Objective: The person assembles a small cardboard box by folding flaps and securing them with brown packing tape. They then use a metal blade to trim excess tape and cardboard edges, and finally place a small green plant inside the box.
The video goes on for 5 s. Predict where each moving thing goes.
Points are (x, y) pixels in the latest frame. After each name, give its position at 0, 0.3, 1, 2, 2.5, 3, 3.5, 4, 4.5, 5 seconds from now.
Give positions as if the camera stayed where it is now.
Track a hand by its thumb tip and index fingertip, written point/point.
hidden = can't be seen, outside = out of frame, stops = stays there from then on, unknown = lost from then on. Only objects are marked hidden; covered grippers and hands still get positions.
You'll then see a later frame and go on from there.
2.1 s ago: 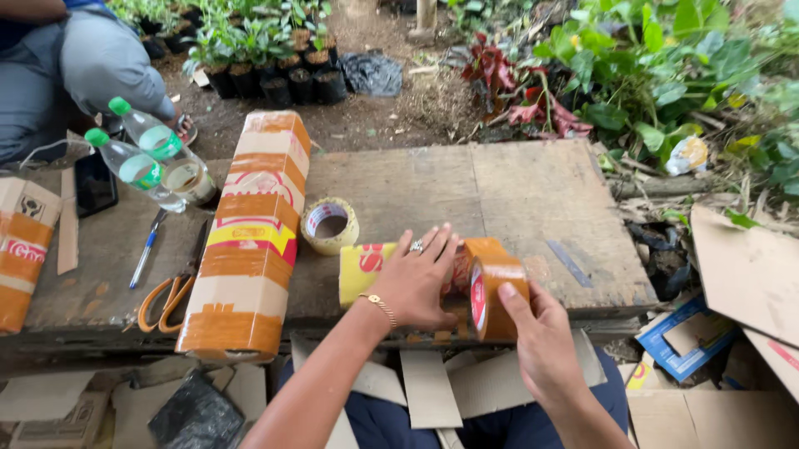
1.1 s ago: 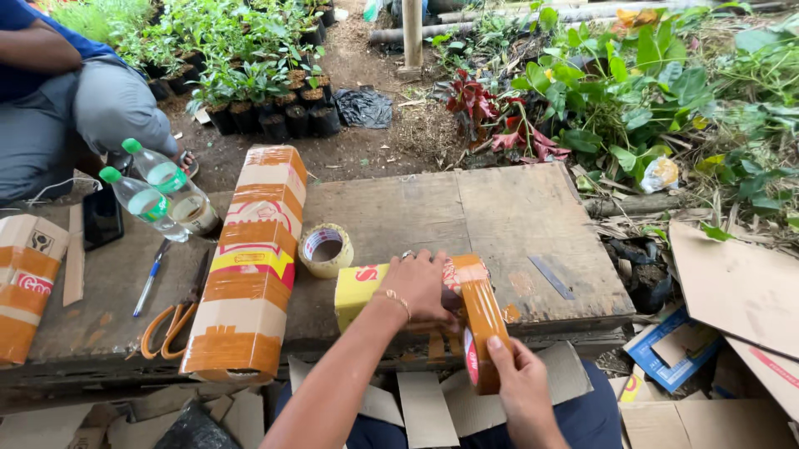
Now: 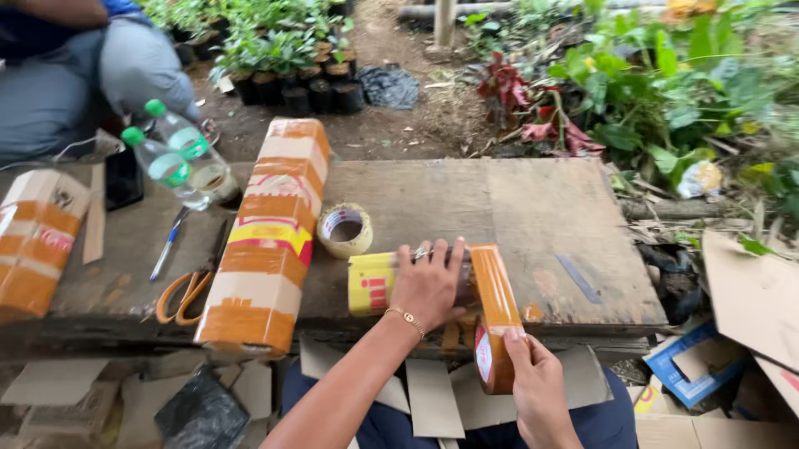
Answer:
small yellow printed cardboard box: (409, 279) (416, 279) (422, 275) (416, 279) (418, 273) (413, 274) (412, 299) (420, 267) (418, 270) (409, 299)
brown packing tape roll: (499, 358) (499, 362) (495, 281) (501, 354) (499, 289) (501, 346) (500, 349) (500, 307) (502, 335) (498, 328)
left hand: (458, 311)/(456, 237) (458, 311)/(459, 238) (464, 286)/(454, 214) (461, 319)/(450, 246) (464, 294)/(456, 232) (466, 304)/(451, 231) (462, 317)/(445, 273) (447, 314)/(456, 240) (463, 300)/(453, 225) (456, 304)/(451, 271)
right hand: (513, 328)/(496, 330) (507, 344)/(494, 346) (511, 271)/(495, 267) (515, 329)/(501, 333) (508, 282)/(497, 268) (517, 327)/(500, 329) (519, 329)/(500, 329) (507, 289)/(495, 277) (511, 310)/(497, 307) (510, 314)/(497, 304)

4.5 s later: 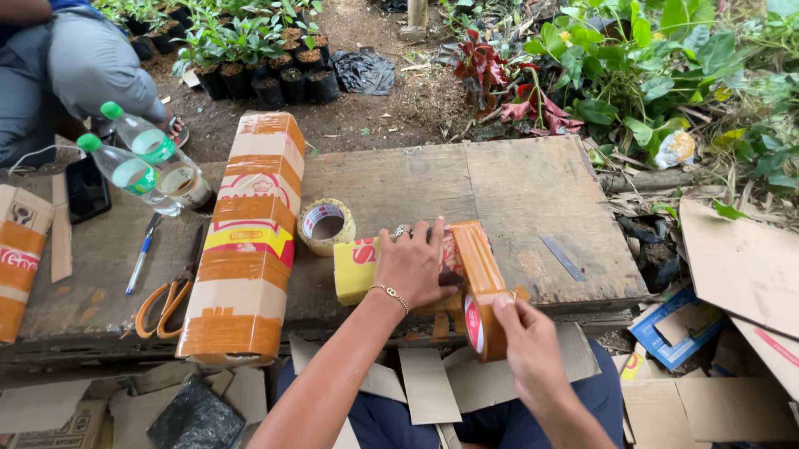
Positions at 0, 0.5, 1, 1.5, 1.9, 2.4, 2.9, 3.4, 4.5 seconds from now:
small yellow printed cardboard box: (404, 264) (397, 295) (400, 275) (403, 271) (405, 271) stops
brown packing tape roll: (492, 324) (488, 318) (488, 285) (484, 348) (475, 348) (474, 349) (477, 350) (483, 361) (481, 357)
metal blade: (562, 258) (562, 258) (562, 258) (562, 258) (562, 258) (562, 258) (559, 248) (552, 249) (499, 301)
left hand: (451, 292)/(437, 217) (444, 298)/(438, 263) (448, 309)/(438, 233) (444, 298)/(441, 230) (446, 303)/(441, 228) (468, 330)/(439, 301) (479, 325)/(479, 313) (481, 324)/(486, 317) (478, 317)/(485, 319)
right hand: (500, 299)/(485, 297) (498, 304)/(485, 294) (511, 276)/(489, 271) (496, 335)/(479, 335) (485, 331)/(470, 334) (483, 328)/(466, 332) (562, 256)/(569, 243) (564, 253)/(575, 245) (521, 299)/(503, 289)

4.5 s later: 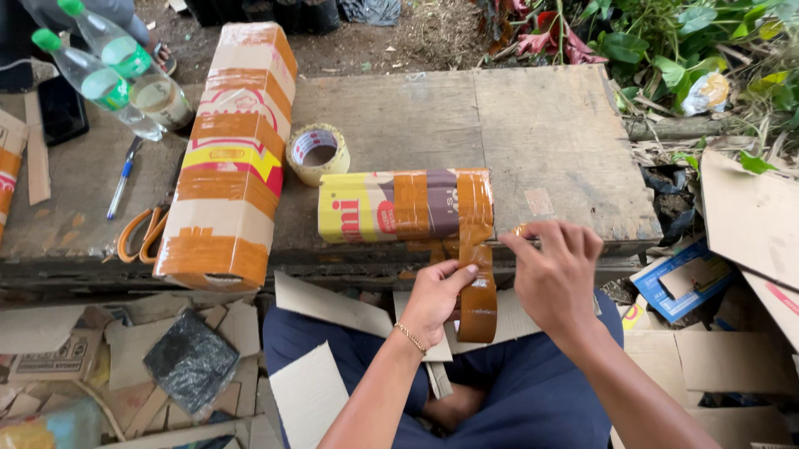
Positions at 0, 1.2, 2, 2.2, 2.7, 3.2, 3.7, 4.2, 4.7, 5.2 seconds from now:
small yellow printed cardboard box: (406, 206) (406, 208) (414, 208) (409, 217) (398, 205) (443, 201) (468, 199) (464, 213) (494, 234) (462, 223)
brown packing tape roll: (476, 309) (471, 338) (440, 343) (429, 322) (348, 278) (291, 251) (309, 219) (303, 225) stops
metal blade: (499, 241) (568, 205) stops
left hand: (476, 269)/(483, 272) (486, 315)/(492, 320) (450, 313)/(463, 319) (426, 288)/(444, 288) (384, 263)/(381, 259) (350, 245)/(352, 217) (345, 243)/(353, 199) (352, 236)/(337, 211) (464, 265)/(431, 220) (456, 279)/(423, 210)
right hand: (523, 251)/(505, 239) (460, 242)/(449, 175) (480, 256)/(513, 127) (466, 271)/(461, 166) (419, 257)/(405, 167) (494, 226)/(464, 163) (511, 234)/(493, 139) (494, 232)/(498, 180) (535, 237)/(540, 191) (482, 232)/(495, 193)

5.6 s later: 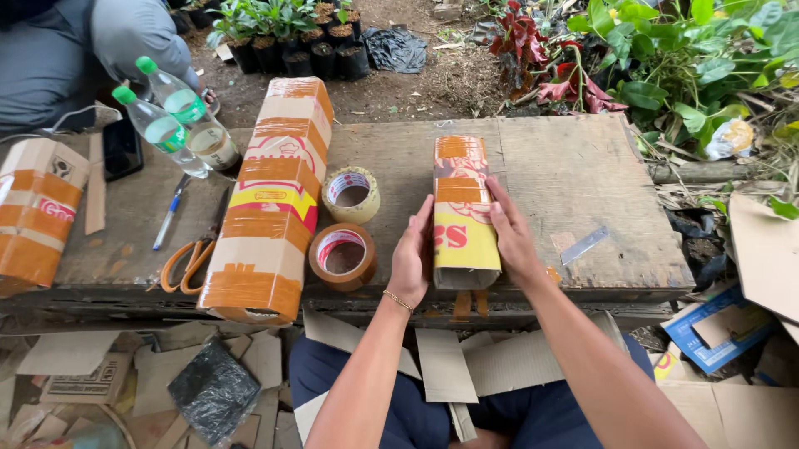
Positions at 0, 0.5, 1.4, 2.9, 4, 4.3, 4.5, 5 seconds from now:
small yellow printed cardboard box: (464, 212) (474, 219) (495, 291) (476, 288) (491, 215) (489, 219) (488, 212) (489, 204)
metal blade: (583, 246) (583, 246) (583, 246) (583, 246) (591, 288) (554, 284) (550, 289) (560, 275)
left hand: (415, 217)/(431, 195) (415, 220)/(434, 192) (496, 336)/(458, 231) (478, 333)/(451, 225) (492, 234)/(478, 218) (491, 245)/(482, 221) (485, 236)/(501, 213) (497, 231)/(502, 213)
right hand: (493, 204)/(484, 180) (523, 195)/(503, 169) (524, 250)/(497, 236) (552, 328)/(536, 242) (586, 290)/(580, 278) (552, 304)/(549, 314) (543, 309)/(540, 319) (551, 302)/(558, 283)

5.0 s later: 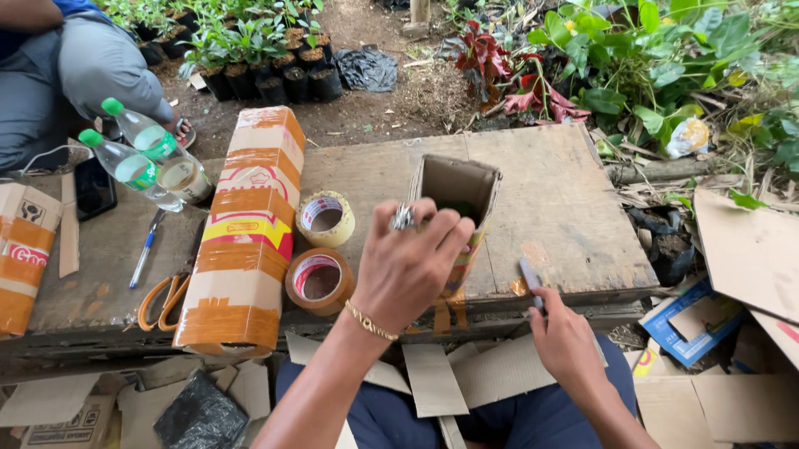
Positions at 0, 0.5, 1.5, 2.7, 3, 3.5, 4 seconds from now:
small yellow printed cardboard box: (454, 218) (464, 286) (472, 309) (476, 299) (477, 291) (465, 271) (468, 274)
metal blade: (532, 283) (543, 300) (517, 372) (516, 367) (510, 364) (494, 330) (502, 328)
left hand: (464, 244)/(467, 227) (463, 336)/(467, 321) (466, 388)/(477, 372) (468, 376)/(481, 361) (470, 370)/(478, 354) (456, 334)/(464, 319) (462, 335)/(473, 321)
right hand: (531, 309)/(538, 289) (549, 326)/(537, 346) (516, 386)/(520, 392) (504, 381)/(515, 384) (501, 375)/(517, 392) (497, 367)/(519, 391) (507, 360)/(526, 385)

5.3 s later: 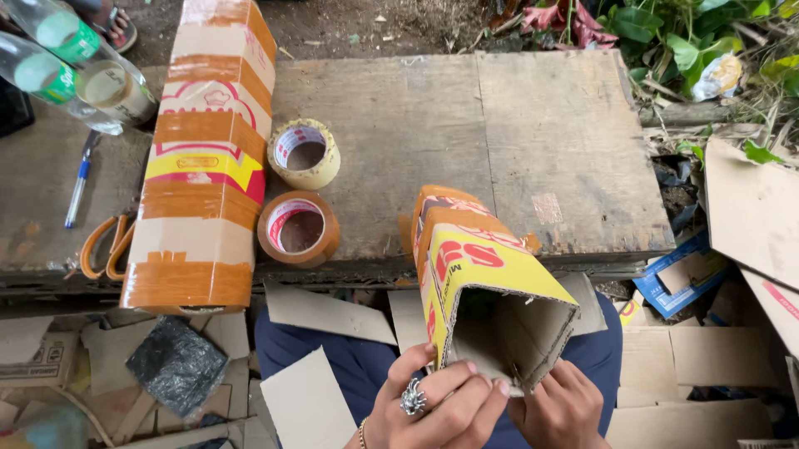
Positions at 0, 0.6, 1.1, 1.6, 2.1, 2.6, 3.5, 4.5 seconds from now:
small yellow printed cardboard box: (492, 293) (490, 172) (485, 174) (488, 167) (488, 163) stops
metal blade: (516, 377) (518, 233) (508, 224) (485, 169) (497, 228) (491, 217) (479, 183) (488, 244)
left hand: (481, 383)/(500, 383) (471, 211)/(486, 196) (464, 190)/(483, 182) (491, 209)/(478, 194) (500, 205)/(490, 198) (504, 208)/(503, 208) (501, 208)/(505, 210) (507, 205)/(507, 201)
right hand: (520, 378)/(517, 360) (524, 275)/(550, 309) (511, 262)/(532, 288) (492, 227)/(508, 239) (496, 266)/(509, 281) (500, 249)/(517, 271) (491, 240)/(501, 247) (490, 274)/(511, 297)

